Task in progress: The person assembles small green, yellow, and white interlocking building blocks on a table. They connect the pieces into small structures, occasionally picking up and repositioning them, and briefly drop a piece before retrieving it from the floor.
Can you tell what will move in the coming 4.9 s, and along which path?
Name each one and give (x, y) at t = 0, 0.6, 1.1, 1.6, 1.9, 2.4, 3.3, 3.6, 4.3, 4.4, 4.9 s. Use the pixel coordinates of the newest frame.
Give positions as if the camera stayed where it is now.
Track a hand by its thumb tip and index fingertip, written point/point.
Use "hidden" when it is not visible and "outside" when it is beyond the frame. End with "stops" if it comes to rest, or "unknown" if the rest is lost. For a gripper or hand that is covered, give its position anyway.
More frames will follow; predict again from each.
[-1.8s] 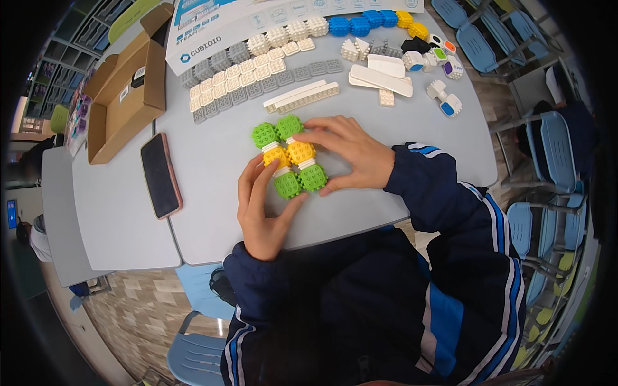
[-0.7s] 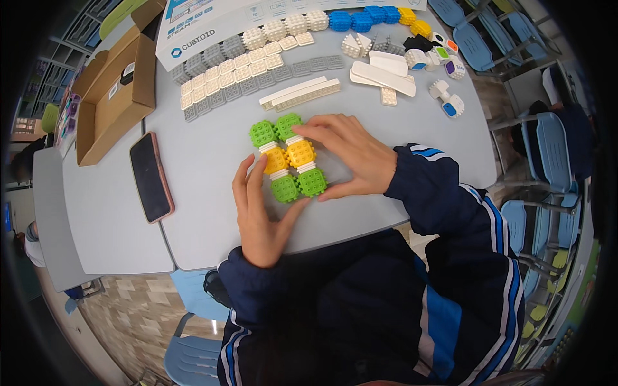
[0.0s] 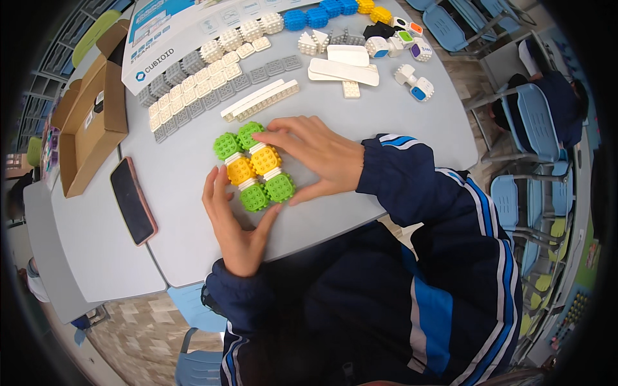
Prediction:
green-yellow-green block column: (239, 171) (239, 171) (239, 171) (239, 171) (239, 171) (250, 184) (243, 180) stops
green-yellow-green block column: (265, 160) (265, 160) (265, 160) (265, 160) (265, 160) (270, 167) (279, 164) (271, 164) stops
small white square connector plate: (245, 50) (245, 50) (245, 50) (245, 50) (245, 50) (245, 50) (245, 50) (245, 50) (259, 54) stops
small white square connector plate: (261, 44) (261, 44) (261, 44) (261, 44) (261, 44) (261, 44) (261, 44) (261, 44) (272, 45) stops
left hand: (276, 206)/(222, 168) (281, 208)/(236, 166) (276, 207)/(221, 168) (273, 207)/(242, 173) (282, 217)/(225, 168) (275, 219)/(234, 140) (276, 222)/(227, 133) (281, 226)/(232, 132) (270, 215)/(245, 145) (272, 220)/(239, 143) (275, 241)/(217, 139)
right hand: (295, 199)/(259, 136) (297, 200)/(259, 141) (295, 205)/(258, 148) (293, 197)/(264, 159) (302, 212)/(257, 142) (291, 204)/(243, 142) (309, 208)/(276, 157) (266, 59)/(261, 44) (270, 56)/(260, 46) stops

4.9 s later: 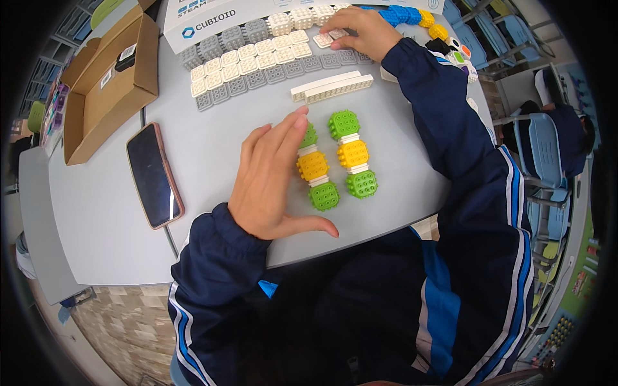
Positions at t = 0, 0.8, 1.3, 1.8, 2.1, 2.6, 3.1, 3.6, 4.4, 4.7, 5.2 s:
green-yellow-green block column: (313, 166) (313, 166) (311, 166) (307, 168) (309, 168) (298, 168) (298, 168) (300, 167) (299, 167) (302, 165) (302, 158)
green-yellow-green block column: (353, 154) (353, 154) (353, 154) (353, 154) (353, 154) (353, 154) (353, 154) (353, 154) (365, 143) (367, 142) (362, 160)
small white square connector plate: (323, 40) (324, 107) (315, 171) (306, 169) (307, 170) (294, 170) (292, 170) (295, 169) (296, 169) (298, 167) (300, 174)
small white square connector plate: (339, 35) (330, 103) (332, 128) (334, 153) (331, 164) (325, 172) (352, 149) (370, 142) (367, 143) (368, 143) (362, 163)
left hand: (334, 234)/(306, 116) (326, 221)/(295, 113) (300, 171)/(292, 119) (304, 177)/(296, 127) (306, 176)/(298, 126) (293, 174)/(288, 124) (304, 167)/(284, 123) (308, 167)/(289, 124) (307, 165)/(284, 125) (308, 173)/(280, 120) (317, 186)/(279, 106)
right hand: (333, 46)/(321, 30) (346, 112)/(331, 89) (332, 182)/(318, 157) (353, 169)/(338, 147) (338, 178)/(331, 154) (339, 182)/(336, 166) (358, 164)/(354, 139) (379, 156)/(367, 130) (371, 146)/(371, 125) (369, 143)/(368, 96) (360, 176)/(348, 127)

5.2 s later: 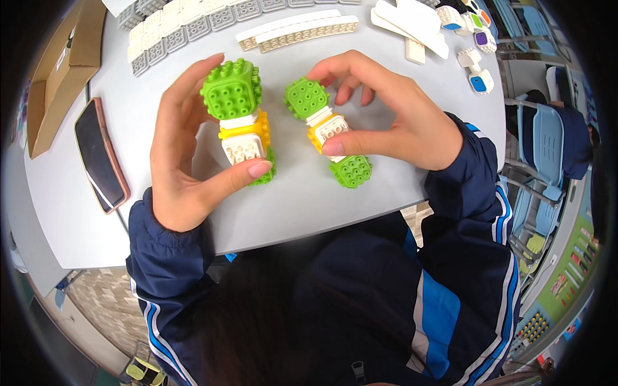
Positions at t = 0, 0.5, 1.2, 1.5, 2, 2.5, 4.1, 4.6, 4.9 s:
green-yellow-green block column: (243, 128) (228, 149) (213, 140) (170, 112) (177, 107) (221, 123) (234, 158) (237, 116) (234, 113)
green-yellow-green block column: (327, 133) (324, 136) (315, 151) (337, 128) (354, 90) (363, 102) (346, 133) (333, 99) (313, 105)
small white square connector plate: (242, 150) (242, 177) (231, 162) (181, 134) (178, 125) (223, 141) (221, 178) (234, 137) (231, 130)
small white square connector plate: (332, 133) (329, 136) (325, 155) (358, 133) (388, 78) (395, 105) (372, 138) (352, 111) (324, 116)
left hand: (267, 164)/(214, 59) (262, 181)/(161, 133) (237, 157)/(204, 112) (200, 130)/(149, 85) (195, 125)/(156, 76) (241, 152)/(219, 88) (218, 193)/(251, 126) (245, 140)/(223, 62) (250, 127)/(199, 48)
right hand: (328, 151)/(316, 83) (324, 160)/(321, 78) (321, 170)/(310, 134) (326, 172)/(319, 110) (400, 32)/(294, 67) (445, 89)/(332, 69) (370, 128)/(308, 117) (365, 105)/(306, 59) (326, 117)/(301, 55)

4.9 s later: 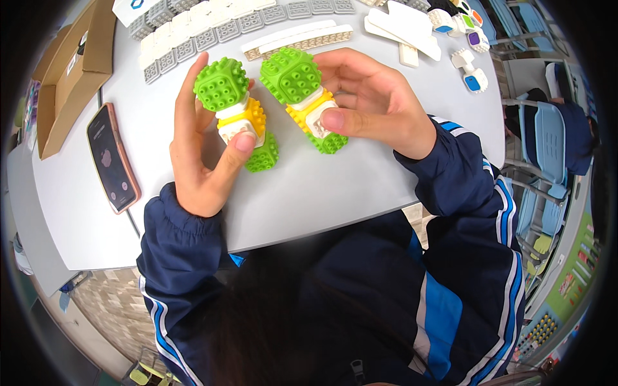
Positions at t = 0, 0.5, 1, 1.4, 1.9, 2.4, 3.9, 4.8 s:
green-yellow-green block column: (240, 118) (258, 135) (257, 132) (254, 133) (262, 137) (269, 143) (274, 144) (274, 146)
green-yellow-green block column: (312, 109) (327, 103) (318, 114) (316, 116) (317, 122) (318, 132) (310, 135) (312, 132)
small white square connector plate: (238, 133) (259, 136) (258, 134) (254, 134) (262, 138) (269, 143) (273, 146) (275, 148)
small white square connector plate: (323, 119) (333, 104) (324, 114) (320, 114) (320, 119) (321, 132) (312, 135) (313, 133)
left hand: (255, 130)/(207, 59) (266, 133)/(232, 88) (266, 131)/(230, 83) (280, 179)/(236, 71) (267, 182)/(248, 77) (288, 199)/(255, 82) (290, 191)/(260, 86) (153, 186)/(129, 168)
right hand: (323, 119)/(301, 64) (329, 105)/(314, 50) (321, 109)/(312, 58) (330, 177)/(303, 47) (328, 172)/(298, 67) (332, 186)/(296, 80) (315, 186)/(293, 82) (331, 214)/(291, 77)

